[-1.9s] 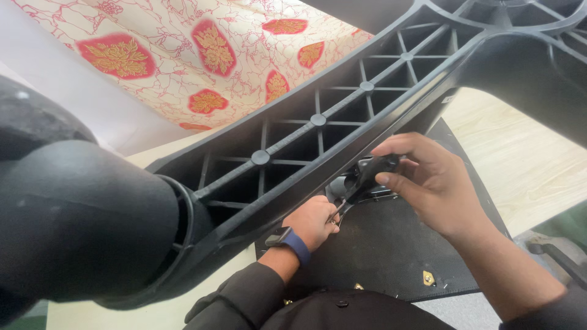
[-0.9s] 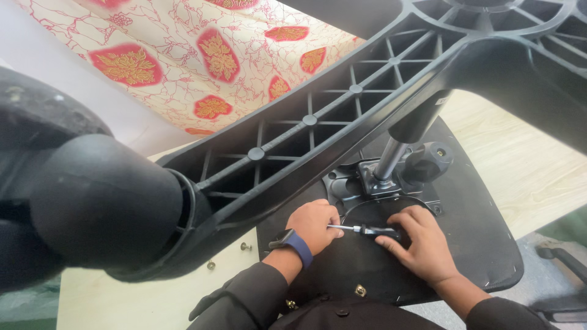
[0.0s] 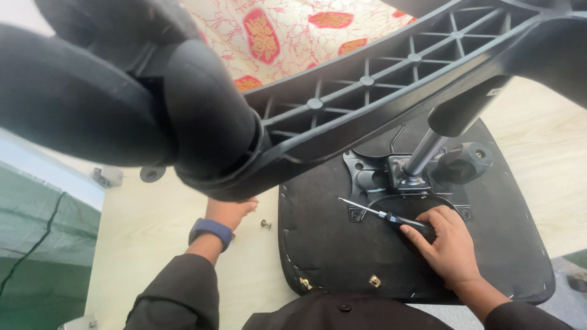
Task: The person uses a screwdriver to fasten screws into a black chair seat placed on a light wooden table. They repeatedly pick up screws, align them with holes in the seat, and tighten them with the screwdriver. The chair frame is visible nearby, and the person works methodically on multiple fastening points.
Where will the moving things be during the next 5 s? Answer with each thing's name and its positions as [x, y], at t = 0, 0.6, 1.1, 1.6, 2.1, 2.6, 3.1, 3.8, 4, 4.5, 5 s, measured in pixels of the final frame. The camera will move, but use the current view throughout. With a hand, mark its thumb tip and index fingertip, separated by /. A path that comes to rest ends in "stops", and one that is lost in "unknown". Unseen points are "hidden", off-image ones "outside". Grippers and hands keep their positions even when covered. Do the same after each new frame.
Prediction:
black-handled screwdriver: [390, 217] [387, 217] [384, 218] [382, 217] [387, 229] stops
wheeled chair base with gas lift and mounting plate: [461, 110] [461, 110] [461, 110] [461, 110] [461, 110] [461, 110] [461, 110] [461, 110] [461, 110] [533, 20] outside
left hand: [255, 203]/[253, 199] [241, 218]/[246, 210] [244, 220]/[244, 214] [285, 194]/[270, 194] [296, 203]/[279, 215] [295, 199]/[277, 203] [304, 199]/[279, 195] [332, 218]/[320, 188] [341, 212]/[325, 185] [440, 147]/[437, 110] [483, 121]/[478, 93]
right hand: [404, 228]/[420, 225] [399, 228]/[417, 222] [396, 230]/[414, 223] [395, 227]/[414, 219] [400, 236]/[416, 222] [404, 241]/[414, 226] [401, 237]/[413, 219] [420, 174]/[447, 155] [426, 135]/[448, 113] [440, 93]/[450, 85] [493, 65]/[503, 61]

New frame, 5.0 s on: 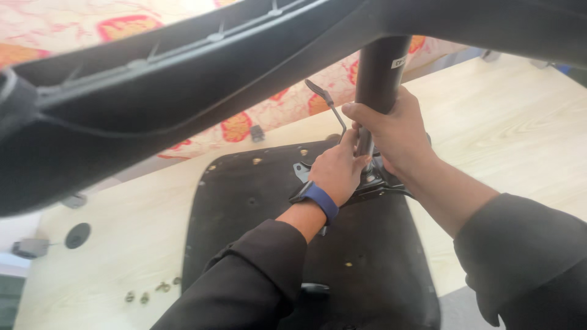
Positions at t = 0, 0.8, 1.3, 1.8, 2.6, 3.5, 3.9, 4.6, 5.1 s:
wheeled chair base with gas lift and mounting plate: [381, 78] [460, 47] [474, 45] [459, 69] [320, 211] [320, 211] [320, 211] [320, 211] hidden
black chair seat: [321, 249] [321, 249] [321, 249] [321, 249] [271, 266] [272, 271] [264, 267] [259, 240] [255, 240]
left hand: [367, 158]/[357, 124] [412, 134]/[406, 106] [408, 133]/[413, 96] [362, 182]/[368, 156] [157, 276]/[149, 268] [159, 308]/[138, 300] [157, 300]/[136, 295] [155, 280]/[137, 285] [198, 277]/[163, 246]
right hand: [350, 110]/[361, 100] [406, 87]/[419, 73] [410, 80]/[424, 66] [412, 90]/[428, 75] [338, 218]/[356, 193] [332, 235]/[347, 205] [323, 222]/[333, 193] [318, 203]/[328, 176] [305, 223]/[309, 179]

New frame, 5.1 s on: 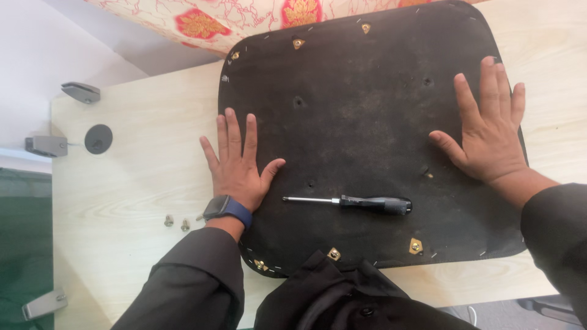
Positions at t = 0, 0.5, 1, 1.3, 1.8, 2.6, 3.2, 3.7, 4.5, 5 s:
left hand: [284, 161]/[253, 116] [280, 157]/[260, 117] [278, 161]/[249, 117] [280, 164]/[261, 121] [279, 161]/[261, 123] [276, 157]/[259, 120] [268, 157]/[255, 119] [277, 153]/[265, 117] [275, 155]/[260, 118] [274, 168]/[260, 137]
right hand: [433, 135]/[462, 76] [428, 131]/[437, 86] [425, 137]/[452, 77] [424, 143]/[444, 82] [424, 139]/[442, 82] [422, 134]/[431, 89] [433, 130]/[442, 94] [430, 132]/[438, 92] [427, 124]/[432, 82] [384, 214]/[378, 168]

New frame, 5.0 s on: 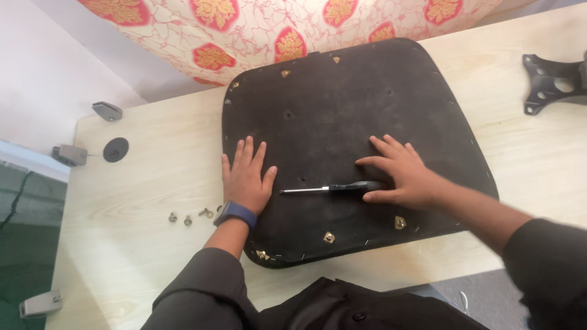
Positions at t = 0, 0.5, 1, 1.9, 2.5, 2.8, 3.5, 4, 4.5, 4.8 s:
black-handled screwdriver: [338, 188] [338, 188] [338, 188] [341, 175] [347, 148] [320, 163] [251, 213] [244, 217] [253, 222] [272, 210]
left hand: [273, 167]/[260, 142] [275, 174]/[263, 151] [273, 181]/[263, 157] [277, 180]/[266, 156] [282, 193]/[273, 168] [283, 186]/[276, 159] [264, 249]/[262, 226] [298, 249]/[284, 234] [293, 241]/[281, 231] [297, 224]/[295, 221]
right hand: [370, 198]/[361, 162] [365, 189]/[374, 167] [363, 184]/[372, 162] [369, 184]/[377, 163] [365, 140]/[373, 124] [337, 139]/[331, 117] [257, 219]/[240, 195] [257, 226]/[243, 197] [259, 232]/[259, 199] [261, 232]/[254, 200]

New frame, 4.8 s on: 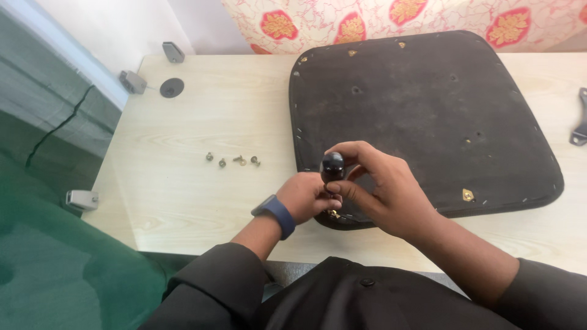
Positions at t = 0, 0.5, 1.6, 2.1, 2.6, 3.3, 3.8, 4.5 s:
black-handled screwdriver: [333, 176] [342, 166] [333, 172] [336, 167] [341, 173] [356, 185] [351, 194] [341, 189]
left hand: [338, 204]/[336, 201] [338, 203]/[338, 203] [339, 216]/[341, 212] [342, 217]/[343, 213] [344, 215]/[346, 211] [346, 216]/[335, 213] [340, 220]/[339, 213] [336, 230]/[354, 201]
right hand: [331, 186]/[332, 155] [348, 171]/[345, 142] [338, 178]/[334, 148] [335, 175]/[337, 145] [342, 181]/[341, 152] [339, 193]/[350, 168] [354, 197]/[344, 172] [321, 193]/[323, 161]

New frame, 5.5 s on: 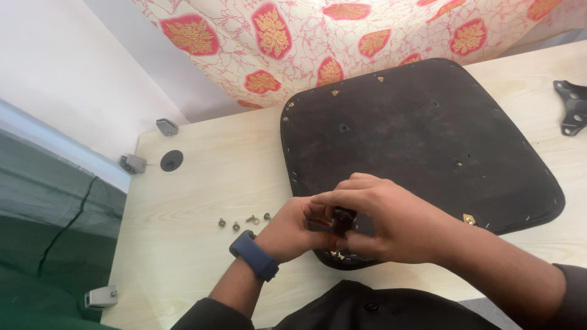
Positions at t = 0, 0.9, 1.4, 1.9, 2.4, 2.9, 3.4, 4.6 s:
black-handled screwdriver: [342, 222] [339, 213] [344, 206] [342, 212] [336, 209] [337, 210] stops
left hand: [339, 243]/[347, 217] [336, 238]/[350, 212] [338, 236]/[348, 203] [337, 239]/[347, 214] [333, 238]/[343, 216] [335, 240]/[345, 218] [334, 240]/[347, 217] [333, 241]/[342, 220]
right hand: [345, 244]/[315, 208] [340, 223]/[323, 201] [343, 218]/[334, 197] [349, 228]/[333, 200] [346, 219]/[329, 192] [344, 218]/[324, 197] [342, 223]/[322, 203] [341, 223]/[320, 202]

